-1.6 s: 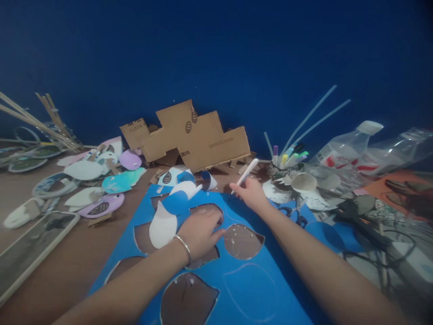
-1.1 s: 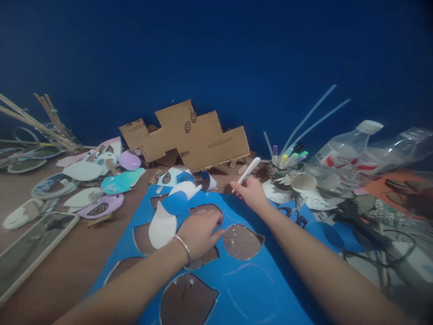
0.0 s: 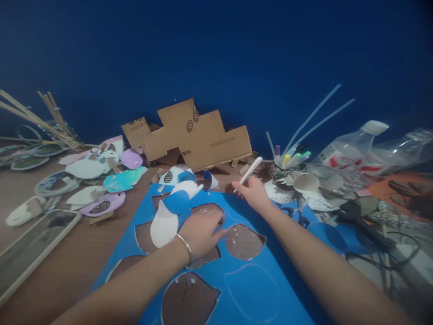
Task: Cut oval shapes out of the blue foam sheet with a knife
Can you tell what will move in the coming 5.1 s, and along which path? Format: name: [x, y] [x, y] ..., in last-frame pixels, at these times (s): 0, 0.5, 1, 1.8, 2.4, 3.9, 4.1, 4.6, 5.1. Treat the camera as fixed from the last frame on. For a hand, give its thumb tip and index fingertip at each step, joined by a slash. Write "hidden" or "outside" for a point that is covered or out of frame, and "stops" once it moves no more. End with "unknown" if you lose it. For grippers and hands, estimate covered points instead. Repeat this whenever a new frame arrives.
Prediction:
white craft knife: [249, 172] [247, 173] [248, 173] [253, 177] [255, 176] [264, 177] [265, 178] [268, 181] [270, 183]
left hand: [225, 229]/[221, 225] [225, 229]/[222, 225] [226, 229]/[221, 224] [226, 229]/[230, 207] stops
right hand: [234, 183]/[238, 188] [232, 185]/[237, 190] [233, 184]/[237, 189] [236, 186]/[240, 194] [239, 185]/[242, 192] [246, 184]/[250, 192] [246, 184]/[250, 193] [244, 188]/[252, 193] [246, 189]/[254, 196]

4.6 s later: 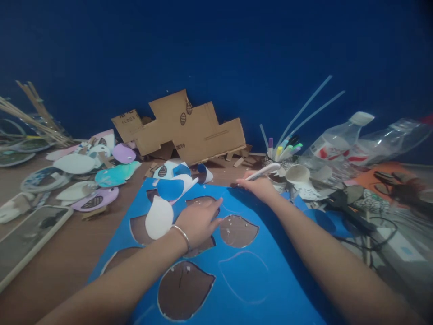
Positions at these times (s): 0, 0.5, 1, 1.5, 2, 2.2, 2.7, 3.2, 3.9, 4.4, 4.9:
white craft knife: [260, 173] [262, 175] [264, 175] [269, 179] [268, 179] [269, 179] [272, 181] [275, 181] [276, 182] [279, 182] [281, 185]
right hand: [238, 180]/[246, 185] [240, 181]/[248, 188] [242, 182]/[250, 188] [245, 182]/[253, 191] [245, 183]/[254, 191] [245, 184]/[254, 192] [247, 184]/[256, 193] [250, 185]/[259, 194] [251, 186]/[260, 195] [253, 188]/[264, 195] [255, 189]/[264, 197]

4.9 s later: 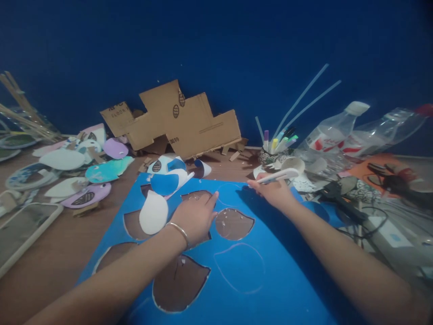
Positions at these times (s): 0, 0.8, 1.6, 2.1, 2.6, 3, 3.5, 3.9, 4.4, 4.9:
white craft knife: [275, 177] [277, 177] [284, 177] [288, 175] [275, 182] [263, 189] [242, 204] [243, 203] [239, 204] [239, 202]
right hand: [250, 182]/[259, 190] [251, 182]/[262, 190] [256, 182]/[268, 190] [262, 182]/[273, 191] unknown

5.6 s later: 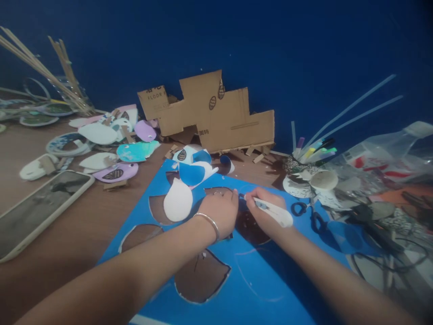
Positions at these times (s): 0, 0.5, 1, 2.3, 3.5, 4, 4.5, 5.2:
white craft knife: [269, 209] [271, 209] [274, 210] [282, 210] [289, 212] [293, 211] [297, 210] [299, 211]
right hand: [250, 197]/[250, 204] [251, 198]/[250, 205] [251, 199]/[253, 207] [256, 204]/[255, 209] [262, 208]/[256, 210] [265, 209]/[257, 209] [268, 210]/[261, 211] [271, 210]/[265, 212]

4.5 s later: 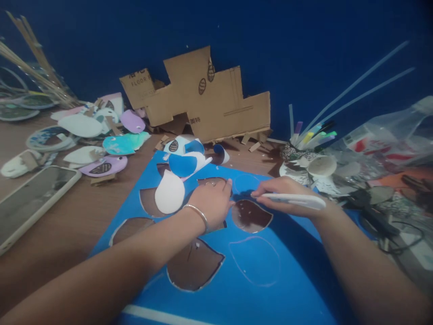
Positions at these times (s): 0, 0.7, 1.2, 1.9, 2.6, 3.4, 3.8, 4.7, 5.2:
white craft knife: [290, 199] [293, 200] [311, 203] [292, 195] [293, 194] [292, 193] [292, 196] stops
left hand: [232, 200]/[231, 180] [232, 200]/[231, 180] [232, 200]/[231, 180] [232, 200]/[234, 182] [235, 200]/[243, 191] stops
right hand: [261, 200]/[254, 200] [264, 200]/[258, 201] [278, 204]/[275, 204] [265, 196]/[263, 195] [265, 194]/[264, 195] [265, 195]/[262, 195] [265, 197]/[260, 195] [266, 198]/[262, 197] [264, 198]/[262, 199]

